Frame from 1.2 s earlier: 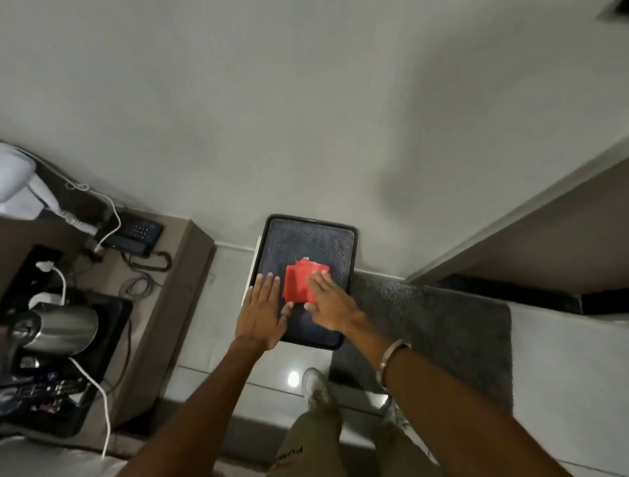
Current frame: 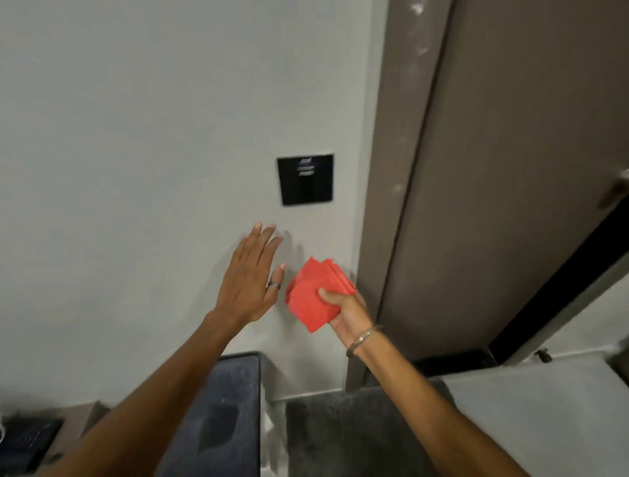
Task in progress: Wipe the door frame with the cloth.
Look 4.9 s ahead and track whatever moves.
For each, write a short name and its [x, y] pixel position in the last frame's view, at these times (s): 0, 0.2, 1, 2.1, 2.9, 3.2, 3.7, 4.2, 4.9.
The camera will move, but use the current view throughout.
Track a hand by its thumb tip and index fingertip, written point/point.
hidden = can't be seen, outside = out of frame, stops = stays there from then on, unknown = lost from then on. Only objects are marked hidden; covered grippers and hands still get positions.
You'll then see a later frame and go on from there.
red folded cloth: [319, 293] [393, 240] [399, 126] [395, 163] [404, 127] [415, 34] [391, 186] outside outside
left hand: [281, 265]/[277, 239] [313, 208]/[308, 172] [336, 4]/outside [340, 9]/outside [344, 11]/outside [344, 14]/outside [341, 14]/outside [341, 14]/outside outside
right hand: [315, 293]/[323, 271] [383, 245]/[409, 220] [373, 138]/[401, 99] [365, 166]/[389, 125] [372, 124]/[406, 81] [376, 45]/outside [359, 189]/[386, 148] outside outside

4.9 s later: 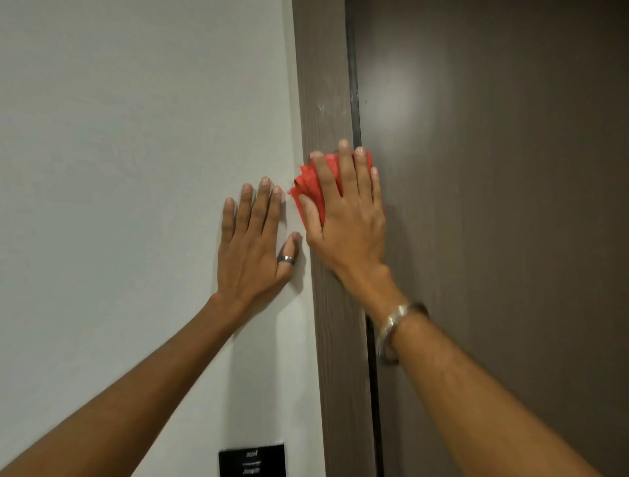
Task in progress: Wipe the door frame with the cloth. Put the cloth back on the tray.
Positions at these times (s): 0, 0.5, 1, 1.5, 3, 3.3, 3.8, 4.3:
red folded cloth: [331, 186] [331, 172] [330, 124] outside [333, 244] [342, 330] outside outside
left hand: [290, 235]/[267, 190] [279, 197]/[256, 149] [274, 137]/[249, 88] [271, 89]/[245, 40] [307, 308]/[290, 265] [297, 364]/[282, 323] outside/[279, 425] outside
right hand: [305, 206]/[328, 163] [303, 182]/[318, 139] [298, 124]/[318, 82] outside [306, 255]/[332, 217] [312, 339]/[338, 303] outside/[359, 466] outside

